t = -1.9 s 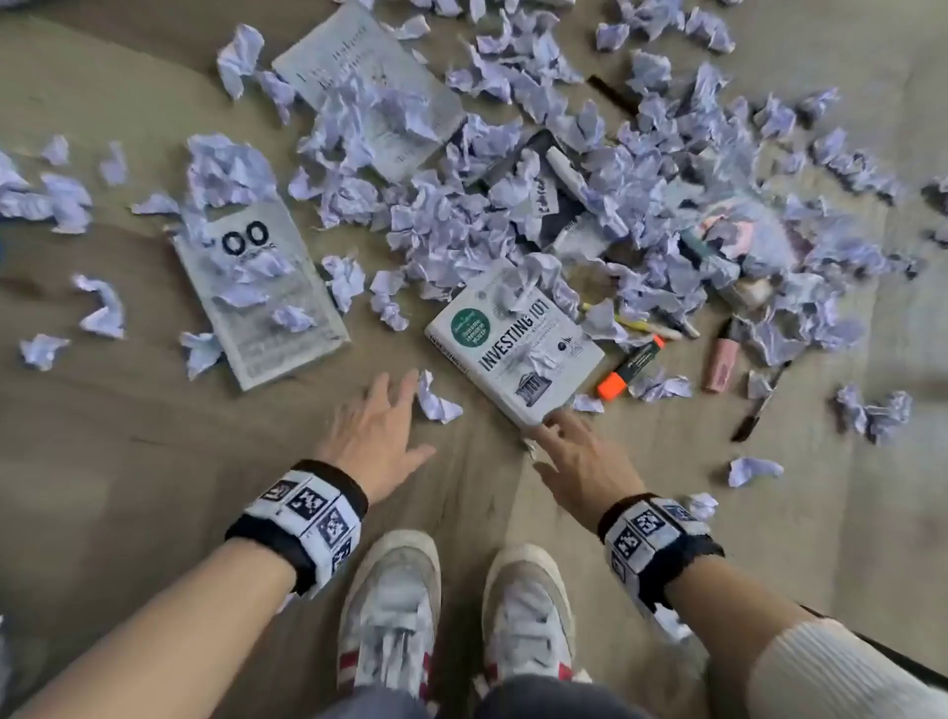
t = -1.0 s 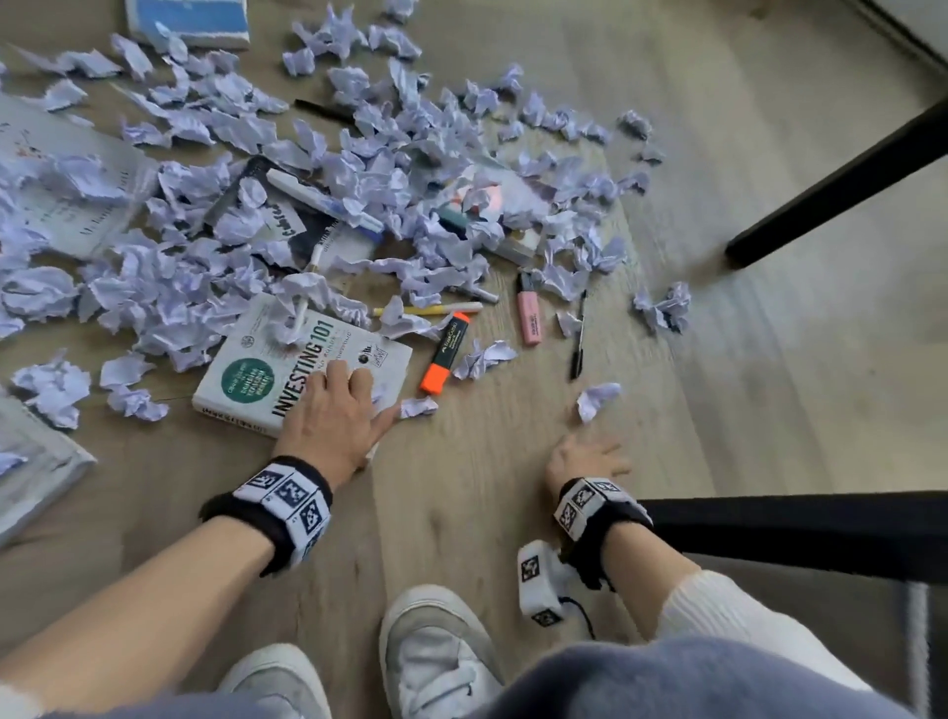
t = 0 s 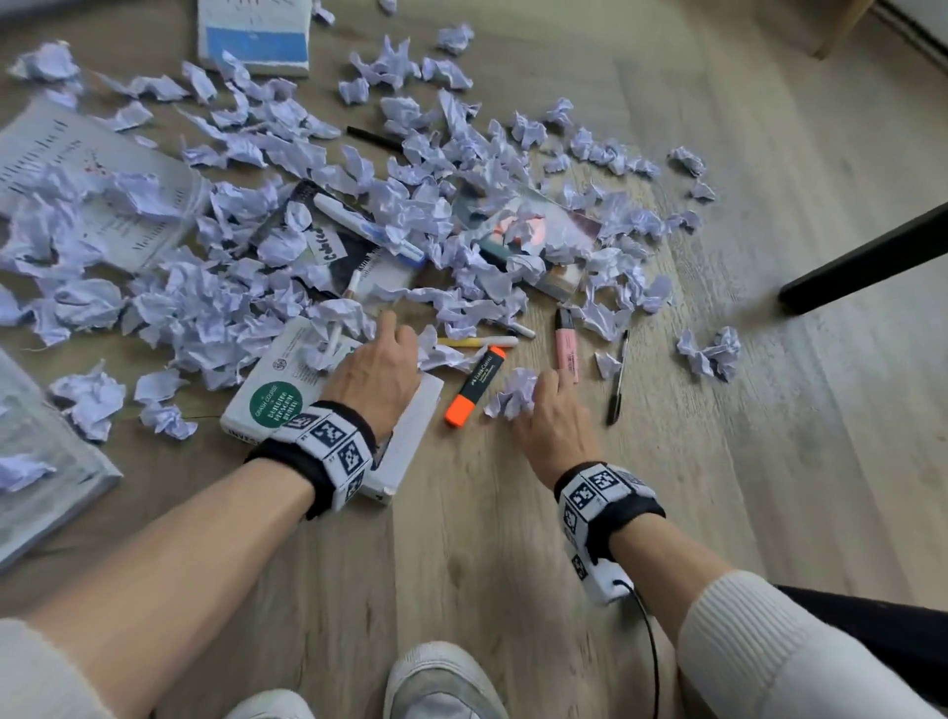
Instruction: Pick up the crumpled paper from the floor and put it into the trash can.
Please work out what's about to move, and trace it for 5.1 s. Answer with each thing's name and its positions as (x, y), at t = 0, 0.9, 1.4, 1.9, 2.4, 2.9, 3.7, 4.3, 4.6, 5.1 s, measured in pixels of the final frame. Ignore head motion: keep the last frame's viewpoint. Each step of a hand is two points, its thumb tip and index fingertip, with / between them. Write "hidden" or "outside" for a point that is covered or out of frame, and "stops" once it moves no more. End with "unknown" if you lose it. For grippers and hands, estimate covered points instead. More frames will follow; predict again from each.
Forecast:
beige plastic trash can: hidden hidden hidden hidden outside outside outside outside outside (614, 504)
bunch of crumpled white paper: (222, 319) (239, 306) (255, 299) (273, 230) (626, 367) outside outside outside hidden hidden
bunch of crumpled white paper: (474, 297) (462, 277) (455, 269) (454, 247) (607, 444) hidden hidden hidden hidden hidden
left hand: (406, 363)/(399, 357) (352, 314)/(304, 327) (327, 315)/(300, 308) (273, 254)/(250, 247) (623, 389)/(585, 379) outside outside outside outside (573, 365)/(526, 396)
right hand: (527, 398)/(534, 395) (436, 284)/(463, 232) (445, 305)/(445, 263) (454, 254)/(466, 237) (631, 438)/(625, 394) unknown

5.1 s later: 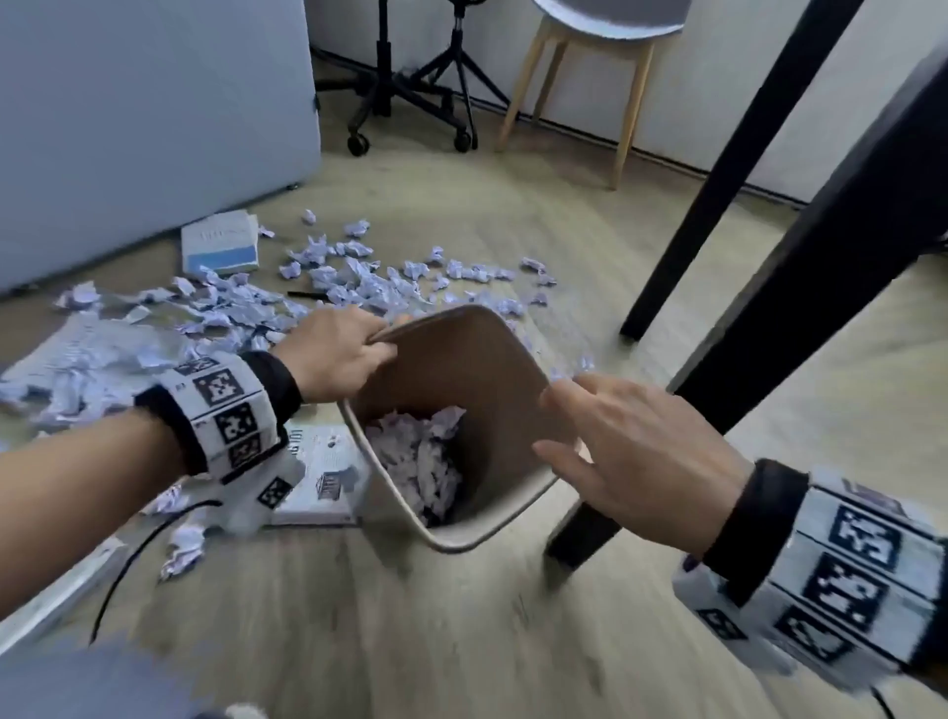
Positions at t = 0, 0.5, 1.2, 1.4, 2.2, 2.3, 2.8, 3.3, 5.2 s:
beige plastic trash can: (452, 430) (577, 379) (632, 375) (632, 375) (632, 375) (632, 375) (632, 375) (632, 375) (661, 392)
bunch of crumpled white paper: hidden hidden (391, 359) (391, 359) (391, 359) (399, 358) (403, 366) (418, 389) hidden
left hand: (391, 346)/(368, 363) (518, 353)/(514, 372) (331, 387)/(312, 390) (361, 399)/(353, 389) (397, 373)/(396, 372) (411, 378)/(404, 365) (419, 362)/(406, 338) (405, 373)/(401, 375) (614, 359)/(606, 359)
right hand: (529, 438)/(546, 414) (580, 258)/(601, 253) (474, 424)/(475, 424) (503, 438)/(509, 436) (542, 369)/(546, 356) (561, 360)/(581, 361) (550, 344)/(551, 340) (471, 364)/(479, 362) (509, 433)/(509, 429)

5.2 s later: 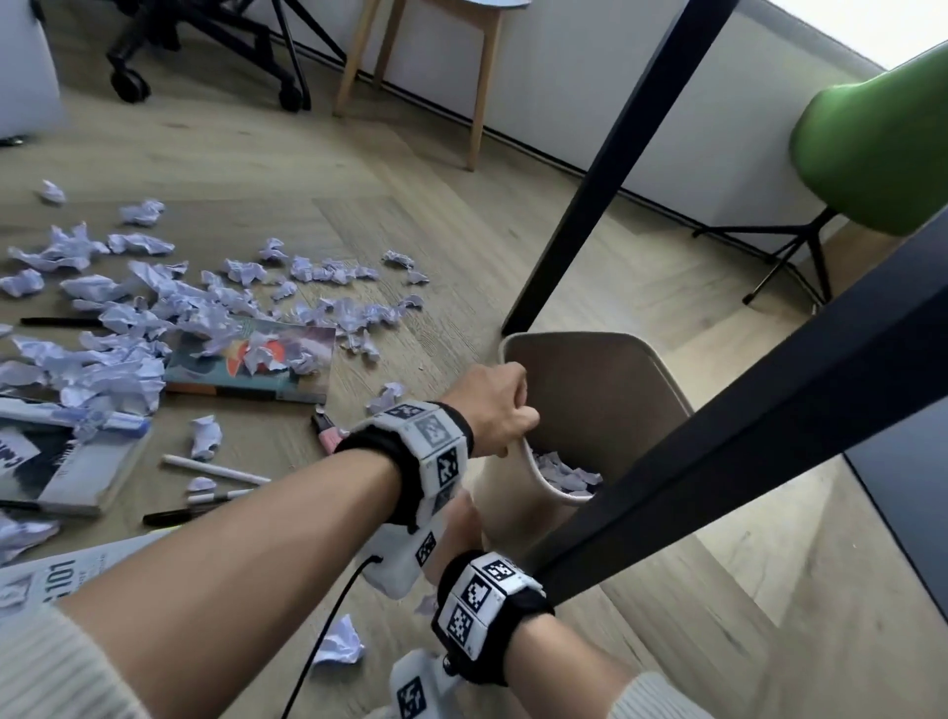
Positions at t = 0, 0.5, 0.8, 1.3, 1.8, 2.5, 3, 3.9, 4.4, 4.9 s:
beige plastic trash can: (578, 430) (317, 312) outside hidden hidden hidden hidden hidden hidden hidden
bunch of crumpled white paper: hidden (338, 460) (259, 246) hidden hidden hidden hidden hidden hidden hidden
left hand: (532, 407)/(523, 407) (218, 235)/(192, 214) outside unknown
right hand: (407, 498)/(405, 491) (322, 461)/(312, 468) (205, 249)/(221, 276) unknown

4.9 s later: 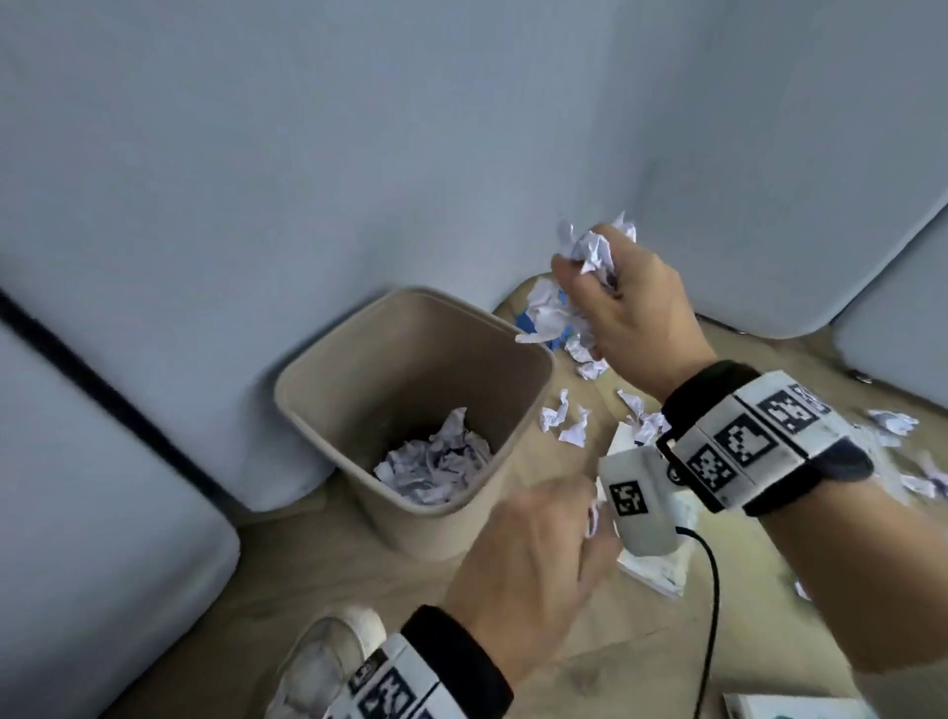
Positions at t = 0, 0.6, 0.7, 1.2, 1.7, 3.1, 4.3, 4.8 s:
bunch of crumpled white paper: (687, 425) (687, 425) (687, 425) (687, 425) (687, 425) (684, 403) (611, 382) (657, 424)
bunch of crumpled white paper: (563, 418) (563, 418) (563, 418) (563, 418) (548, 404) (565, 395) (565, 382) (570, 390)
left hand: (608, 503)/(569, 543) (412, 361)/(424, 372) (464, 353)/(467, 355) (701, 456)/(647, 433) (586, 412)/(543, 397) (581, 436)/(589, 424) (593, 398)/(581, 398) (582, 399)/(572, 396)
right hand: (563, 260)/(586, 284) (503, 347)/(507, 310) (540, 338)/(550, 325) (738, 499)/(757, 480) (748, 530)/(774, 523) (667, 389)/(686, 415) (582, 391)/(596, 381) (657, 403)/(658, 396)

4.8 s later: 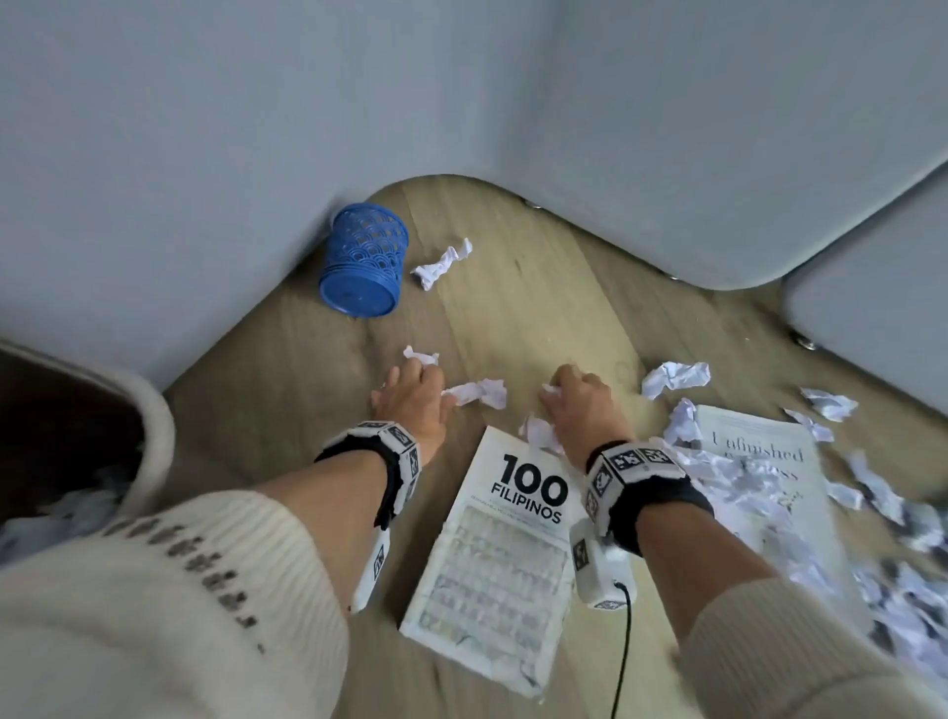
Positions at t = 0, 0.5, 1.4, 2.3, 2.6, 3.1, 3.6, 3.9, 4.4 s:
bunch of crumpled white paper: (548, 422) (704, 482) outside hidden hidden hidden hidden hidden hidden
bunch of crumpled white paper: (430, 378) (468, 468) hidden hidden hidden hidden hidden hidden hidden
bunch of crumpled white paper: (733, 482) (733, 482) (733, 482) (733, 482) (733, 482) (733, 482) (733, 482) (733, 482) (721, 446)
twisted white paper scrap: (441, 264) (441, 264) (441, 264) (441, 264) (441, 264) (441, 264) (458, 226) (463, 234) hidden
left hand: (447, 392)/(434, 385) (466, 437)/(470, 453) outside (415, 438)/(409, 410) (439, 411)/(438, 403) (439, 292)/(442, 244) (418, 294)/(455, 216) (453, 277)/(463, 261) (617, 380)/(645, 371)
right hand: (548, 400)/(552, 386) (731, 464)/(723, 453) outside (721, 644)/(700, 578) (610, 587)/(606, 572) (654, 447)/(627, 402) (602, 422)/(591, 391) (604, 420)/(591, 391) (685, 424)/(687, 441)

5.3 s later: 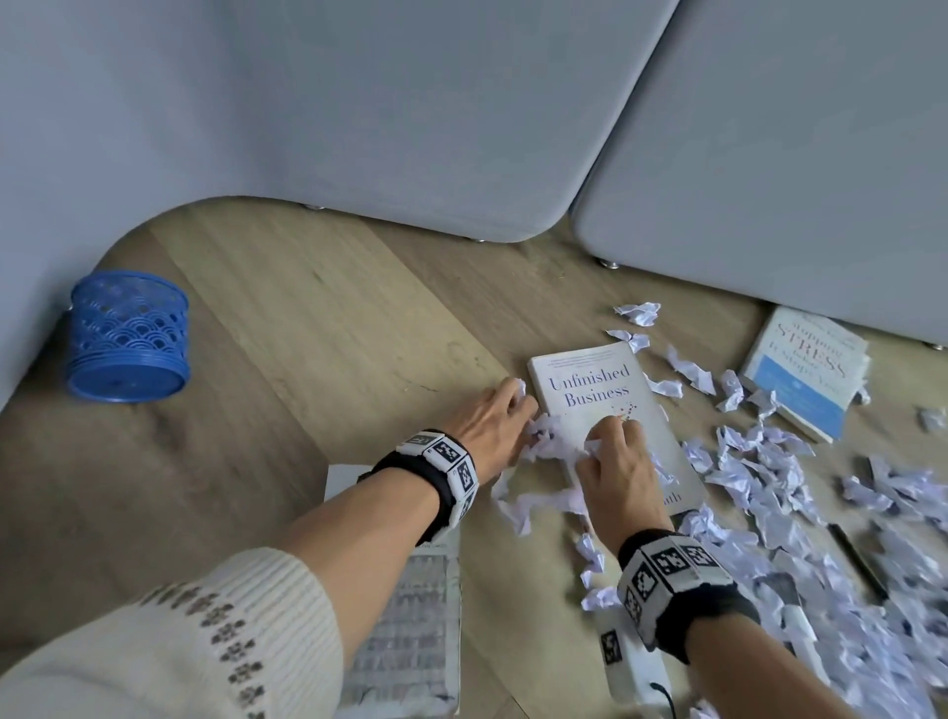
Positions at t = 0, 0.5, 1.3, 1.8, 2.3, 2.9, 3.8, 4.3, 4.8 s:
beige plastic trash can: outside outside outside outside outside outside outside (553, 532) (582, 511)
bunch of crumpled white paper: (570, 452) (611, 508) (666, 566) (826, 614) (727, 559) hidden hidden hidden hidden
left hand: (509, 434)/(523, 417) (578, 577)/(554, 516) (628, 626)/(662, 616) (668, 592)/(662, 563) (606, 547)/(618, 495) unknown
right hand: (590, 457)/(593, 450) (615, 503)/(625, 507) (666, 561)/(677, 534) (812, 617)/(830, 631) (764, 540)/(772, 526) unknown

